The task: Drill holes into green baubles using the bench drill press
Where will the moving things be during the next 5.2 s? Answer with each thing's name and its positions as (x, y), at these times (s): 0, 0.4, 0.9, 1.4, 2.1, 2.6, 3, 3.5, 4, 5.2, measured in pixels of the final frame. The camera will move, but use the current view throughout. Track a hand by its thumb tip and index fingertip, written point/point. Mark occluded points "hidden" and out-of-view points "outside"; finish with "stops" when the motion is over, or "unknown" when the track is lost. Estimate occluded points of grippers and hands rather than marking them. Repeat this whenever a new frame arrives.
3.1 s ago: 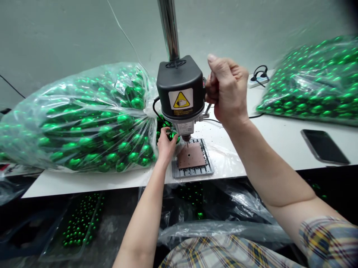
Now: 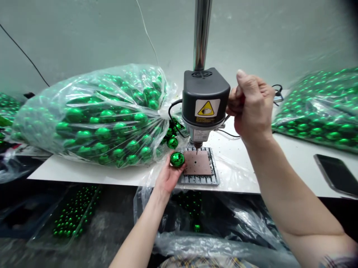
drill press feed lever: (228, 116) (228, 117) (229, 116) (229, 116) (230, 125) (228, 130) (228, 124) (229, 116) stops
shiny green bauble: (177, 159) (181, 159) (188, 156) (197, 158) (197, 158) (197, 159) (197, 159) (199, 184) hidden hidden
shiny green bauble: (173, 142) (173, 142) (173, 142) (173, 142) (173, 142) (173, 142) (173, 142) (173, 142) (177, 142) (197, 158)
left hand: (170, 154)/(174, 150) (176, 152)/(177, 149) (192, 157)/(185, 149) (200, 164)/(194, 151) (201, 165)/(195, 151) (202, 165)/(195, 151) (202, 165)/(195, 152) (204, 190)/(199, 174) (181, 145)/(179, 137) (202, 163)/(195, 151)
right hand: (239, 70)/(242, 99) (240, 69)/(242, 99) (240, 68)/(244, 97) (245, 62)/(245, 96) (244, 102)/(244, 133) (235, 133)/(244, 153) unknown

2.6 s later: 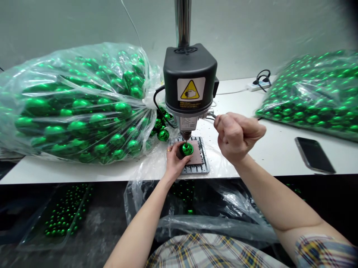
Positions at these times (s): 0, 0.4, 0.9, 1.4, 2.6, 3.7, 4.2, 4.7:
drill press feed lever: (215, 118) (215, 111) (216, 101) (216, 101) (217, 102) (215, 121) (219, 102) (216, 100)
shiny green bauble: (187, 150) (187, 150) (189, 174) hidden hidden hidden hidden hidden
shiny green bauble: (163, 135) (163, 135) (163, 135) (165, 134) (186, 149) (187, 149) (186, 150) (190, 212)
left hand: (192, 156)/(185, 142) (192, 155)/(185, 143) (194, 180)/(189, 165) (170, 137)/(168, 128) (192, 154)/(185, 142) (192, 154)/(184, 143) (192, 153)/(184, 143) (181, 160)/(182, 154)

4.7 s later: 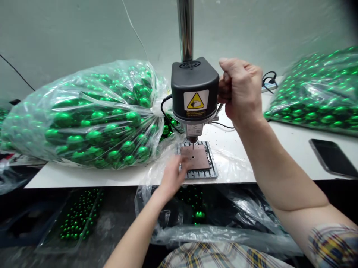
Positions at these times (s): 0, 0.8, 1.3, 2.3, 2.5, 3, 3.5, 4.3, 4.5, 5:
drill press feed lever: (220, 106) (222, 104) (221, 106) (221, 106) (220, 104) (218, 107) (220, 107) (220, 107) (220, 108) (219, 119)
shiny green bauble: hidden hidden (179, 152) (174, 148) (169, 136) (172, 137) (180, 151) (193, 154) stops
left hand: (188, 164)/(189, 158) (170, 133)/(171, 126) (172, 148)/(173, 145) (172, 142)/(175, 142) (171, 130)/(172, 131) (170, 133)/(172, 132) (182, 150)/(178, 144) (199, 160)/(193, 148) stops
right hand: (219, 55)/(231, 81) (223, 46)/(232, 80) (220, 55)/(232, 80) (223, 64)/(232, 83) (222, 67)/(230, 85) (222, 64)/(232, 84) (224, 60)/(232, 82) (221, 53)/(233, 83) (222, 52)/(233, 82) (231, 99)/(236, 128)

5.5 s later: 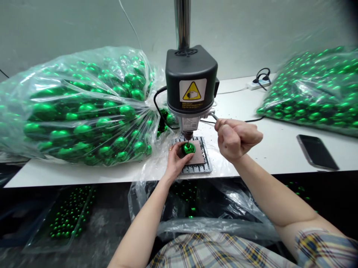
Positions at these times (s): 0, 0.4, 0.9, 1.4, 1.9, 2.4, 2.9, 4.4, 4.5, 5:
drill press feed lever: (216, 118) (217, 104) (217, 101) (217, 101) (217, 103) (218, 102) (217, 102) (216, 116) (216, 118) (217, 112)
shiny green bauble: (189, 150) (189, 150) (199, 211) hidden hidden hidden hidden hidden hidden hidden
shiny green bauble: hidden hidden hidden hidden (178, 144) (187, 146) (186, 148) (189, 150) stops
left hand: (193, 154)/(186, 143) (191, 156)/(184, 146) (165, 132)/(166, 129) (167, 134)/(169, 133) (181, 143)/(175, 138) (191, 149)/(183, 140) (189, 150)/(184, 140) (193, 154)/(186, 143) stops
right hand: (221, 129)/(233, 145) (229, 53)/(229, 93) (224, 45)/(228, 78) (224, 45)/(228, 79) (226, 44)/(229, 76) (229, 42)/(230, 77) (228, 43)/(230, 77) (222, 122)/(235, 140) (221, 126)/(235, 142) (233, 96)/(232, 125)

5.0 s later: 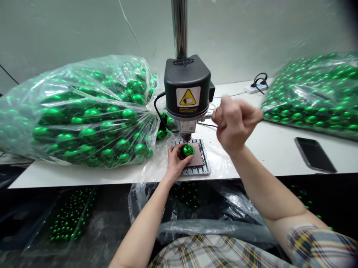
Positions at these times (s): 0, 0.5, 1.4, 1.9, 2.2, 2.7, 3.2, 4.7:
drill press feed lever: (211, 116) (211, 108) (213, 108) (213, 108) (213, 108) (212, 113) (213, 120) (213, 106)
shiny green bauble: (162, 134) (161, 135) (175, 150) (180, 147) (187, 149) (188, 151) (189, 151) (184, 166)
left hand: (193, 155)/(186, 144) (169, 144)/(173, 138) (168, 144)/(172, 146) (183, 149)/(172, 145) (191, 155)/(182, 144) (193, 156)/(185, 145) (193, 157)/(185, 146) (189, 171)/(180, 160)
right hand: (225, 102)/(227, 128) (220, 56)/(225, 90) (221, 57)/(226, 89) (225, 52)/(228, 86) (225, 53)/(228, 87) (224, 79)/(226, 111) (216, 128)/(229, 144) (213, 51)/(222, 80)

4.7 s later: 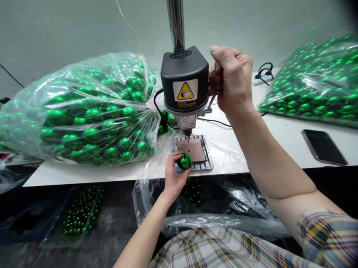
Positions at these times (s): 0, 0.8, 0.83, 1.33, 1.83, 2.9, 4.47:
drill press feed lever: (213, 100) (212, 98) (212, 99) (213, 98) (211, 104) (212, 113) (212, 100)
shiny green bauble: (185, 162) (184, 145) (184, 146) (190, 148) (189, 148) (190, 147) (184, 168)
left hand: (191, 167)/(182, 157) (187, 148)/(181, 139) (187, 148)/(180, 139) (195, 152)/(188, 142) (195, 151)/(187, 141) (195, 151)/(187, 141) (192, 175)/(178, 177)
right hand: (210, 40)/(221, 71) (211, 36)/(221, 71) (212, 36)/(221, 71) (209, 38)/(222, 72) (220, 44)/(225, 86) (218, 109)/(229, 130) (209, 46)/(221, 70)

